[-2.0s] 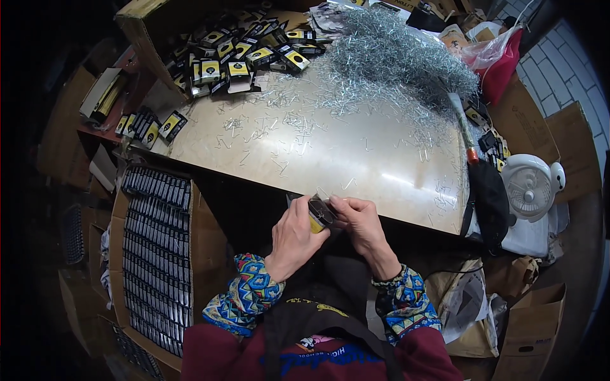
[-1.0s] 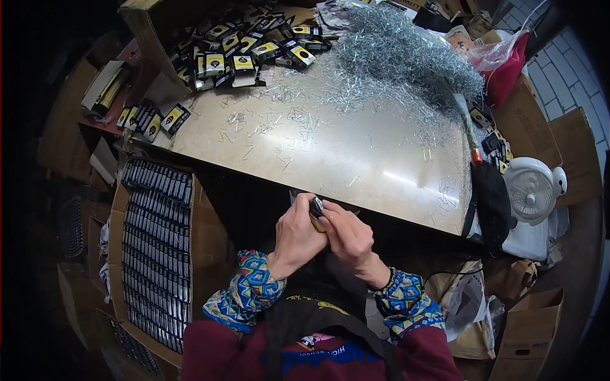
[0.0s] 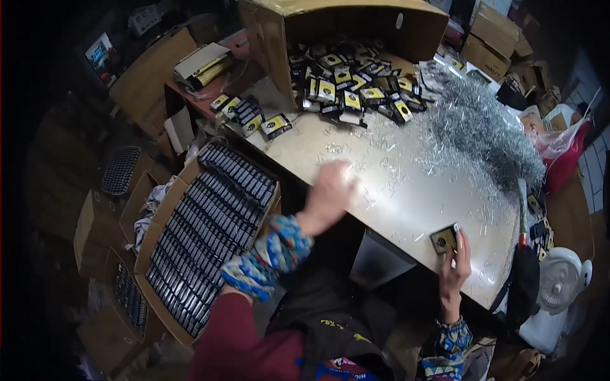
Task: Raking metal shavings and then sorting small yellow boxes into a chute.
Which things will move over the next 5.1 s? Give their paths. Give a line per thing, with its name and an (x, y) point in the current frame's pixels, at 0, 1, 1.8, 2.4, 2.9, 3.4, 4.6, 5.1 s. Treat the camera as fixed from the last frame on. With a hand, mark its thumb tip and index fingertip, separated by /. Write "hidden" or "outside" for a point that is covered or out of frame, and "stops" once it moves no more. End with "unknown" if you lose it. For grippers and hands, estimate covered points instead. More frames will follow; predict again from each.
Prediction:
small yellow and black box: (444, 239) (383, 213) (336, 181) hidden hidden (261, 132) stops
small yellow and black box: (275, 126) (266, 120) (252, 125) stops
small yellow and black box: (352, 105) (352, 105) (352, 105) (347, 107) (368, 120) (328, 211) (346, 297) (345, 293)
bunch of metal clips: hidden hidden hidden hidden (437, 201) (429, 202) (404, 212) (363, 275)
left hand: (356, 181)/(346, 164) (279, 129)/(272, 123) (328, 193)/(331, 178) (331, 114)/(357, 103) (352, 134)/(357, 108) (326, 188)/(336, 193) (351, 286)/(351, 281) (354, 296)/(349, 280)
right hand: (459, 249)/(466, 233) (389, 219)/(397, 199) (357, 213)/(372, 183) (410, 173)/(413, 162) (448, 195)/(456, 187) (422, 207)/(428, 189) (386, 217)/(405, 199) (386, 278)/(379, 265)

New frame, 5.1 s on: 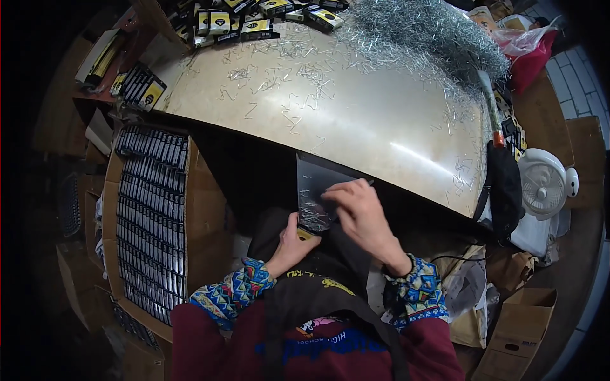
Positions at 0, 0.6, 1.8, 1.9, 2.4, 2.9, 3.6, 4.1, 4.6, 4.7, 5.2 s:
small yellow and black box: (305, 233) (304, 225) (332, 183) (330, 181) (336, 185) (331, 180) (332, 184) (324, 185) (333, 186) (388, 146) (320, 123)
left hand: (316, 233)/(305, 216) (313, 234)/(297, 211) (336, 197)/(320, 159) (337, 194)/(319, 158) (342, 198)/(327, 159) (338, 198)/(322, 152) (339, 195)/(323, 161) (333, 192)/(317, 165) (341, 198)/(326, 159) (343, 193)/(330, 149) (312, 126)/(307, 104)
right hand: (341, 208)/(327, 194) (315, 245)/(303, 229) (332, 183)/(345, 157) (334, 176)/(348, 151) (338, 169)/(356, 139) (349, 170)/(352, 160) (335, 187)/(337, 170) (333, 185)/(333, 171) (355, 184)/(358, 171) (390, 162)/(396, 147) (335, 136)/(337, 114)

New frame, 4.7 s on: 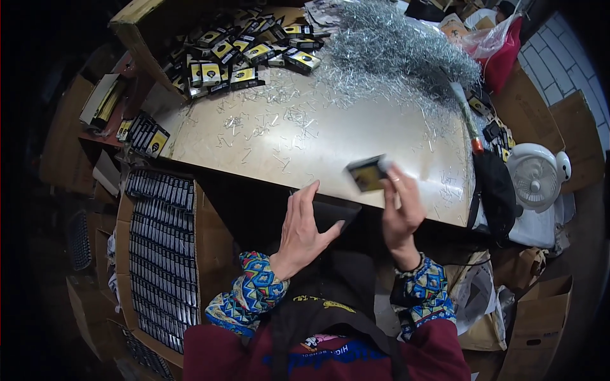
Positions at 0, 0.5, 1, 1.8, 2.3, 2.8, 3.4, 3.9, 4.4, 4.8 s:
small yellow and black box: (368, 173) (307, 161) (173, 117) stops
small yellow and black box: (243, 77) (243, 77) (244, 79) (247, 136) (253, 187) (296, 257) (308, 265) (303, 257) (300, 241) (307, 235)
bunch of metal clips: hidden hidden hidden (408, 127) (379, 144) (363, 136) (314, 226) (304, 251) (300, 237) hidden
left hand: (336, 221)/(318, 183) (300, 164)/(294, 145) (240, 93)/(243, 76) (236, 90)/(246, 72) (242, 164)/(255, 173) (294, 247)/(297, 244) (304, 252)/(306, 247) (309, 267)/(296, 244) (314, 248)/(285, 221) (319, 241)/(300, 218)
right hand: (374, 188)/(377, 173) (322, 171)/(321, 151) (342, 134)/(342, 118) (378, 143)/(381, 127) (374, 145)/(378, 124) (365, 131)/(370, 114) (333, 214)/(325, 194) (316, 266)/(305, 253) (317, 249)/(318, 237) (316, 237)/(315, 224)

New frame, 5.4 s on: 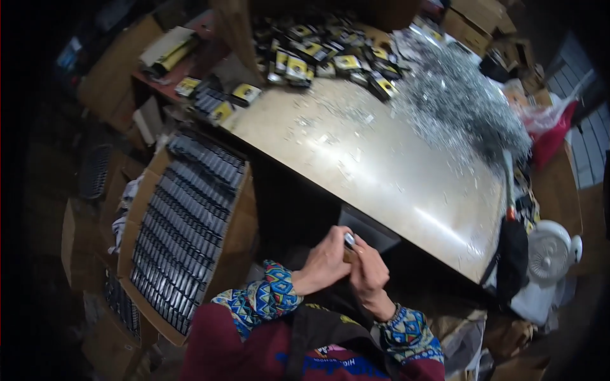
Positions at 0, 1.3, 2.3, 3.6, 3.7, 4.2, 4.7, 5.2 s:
small yellow and black box: (245, 94) (239, 105) hidden hidden hidden hidden hidden hidden
small yellow and black box: (349, 246) (244, 106) stops
small yellow and black box: (296, 70) (296, 70) (304, 86) (327, 277) (327, 272) (318, 271) (353, 244) (358, 237)
bunch of metal clips: hidden hidden (407, 180) (338, 266) (337, 265) (316, 269) (359, 240) hidden
left hand: (352, 255)/(346, 231) (226, 107)/(212, 98) (305, 101)/(301, 68) (330, 272)/(332, 262) (333, 280)/(330, 262) (328, 279)/(318, 248) (352, 263)/(345, 220) (356, 251)/(351, 219)
right hand: (355, 249)/(356, 242) (245, 123)/(248, 122) (394, 186)/(394, 165) (393, 196)/(398, 180) (378, 230)/(374, 218) (357, 263)/(354, 252) (377, 239)/(376, 231) (368, 237)/(373, 227)

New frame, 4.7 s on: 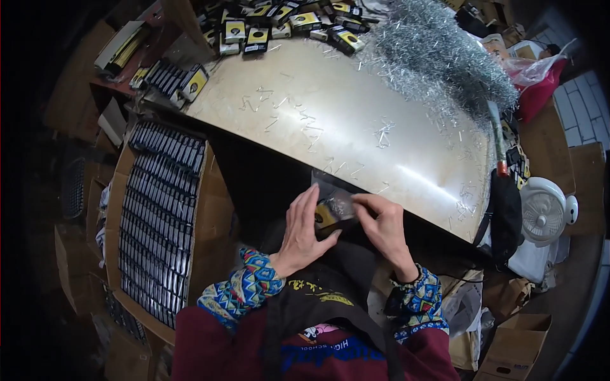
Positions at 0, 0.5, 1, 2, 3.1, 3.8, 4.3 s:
small yellow and black box: (330, 213) (333, 206) (323, 199) (322, 200) hidden (213, 86) (213, 86)
small yellow and black box: (256, 40) (256, 40) (256, 40) (256, 40) (292, 86) (312, 111) (300, 242)
bunch of metal clips: hidden hidden hidden hidden (450, 155) (391, 136) (367, 143)
left hand: (334, 233)/(318, 187) (336, 220)/(325, 185) (337, 212)/(314, 174) (332, 212)/(317, 188) (297, 61)/(295, 60) (317, 113)/(305, 81) (300, 229)/(302, 226)
right hand: (357, 205)/(355, 196) (346, 203)/(349, 192) (338, 213)/(349, 190) (332, 211)/(335, 199) (448, 136)/(459, 128) (376, 126)/(385, 107) (344, 134)/(349, 113)

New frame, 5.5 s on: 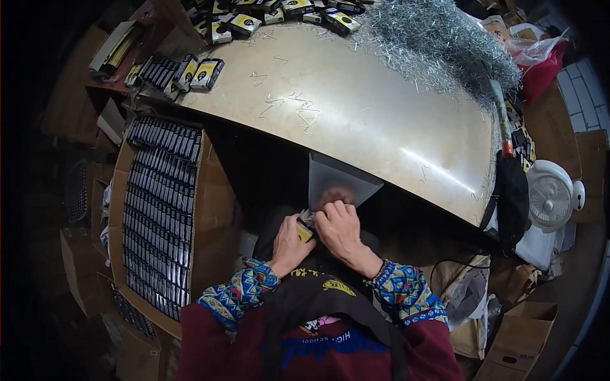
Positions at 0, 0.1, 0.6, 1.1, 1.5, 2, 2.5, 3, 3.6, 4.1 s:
small yellow and black box: (304, 229) (296, 228) (310, 218) (313, 210) (305, 201) (177, 65) (185, 65) (194, 65) stops
small yellow and black box: (244, 24) (244, 24) (244, 24) (244, 24) (244, 24) (244, 24) (238, 23) (293, 29) (341, 104) (343, 103)
bunch of metal clips: hidden hidden hidden hidden hidden hidden hidden (438, 84) (402, 85) (395, 82)
left hand: (314, 238)/(298, 214) (304, 240)/(287, 215) (321, 223)/(306, 198) (322, 220)/(307, 193) (316, 207)/(301, 185) (189, 75)/(179, 67) (241, 38)/(247, 30) (288, 51)/(292, 19) (328, 128)/(324, 95) (332, 126)/(327, 94)
right hand: (313, 220)/(319, 219) (317, 224)/(321, 219) (319, 222)/(319, 205) (323, 208)/(322, 198) (315, 204)/(314, 195) (213, 88)/(212, 56) (283, 70)/(287, 51) (436, 84)/(441, 81) (405, 92)/(413, 75) (390, 86)/(401, 74)

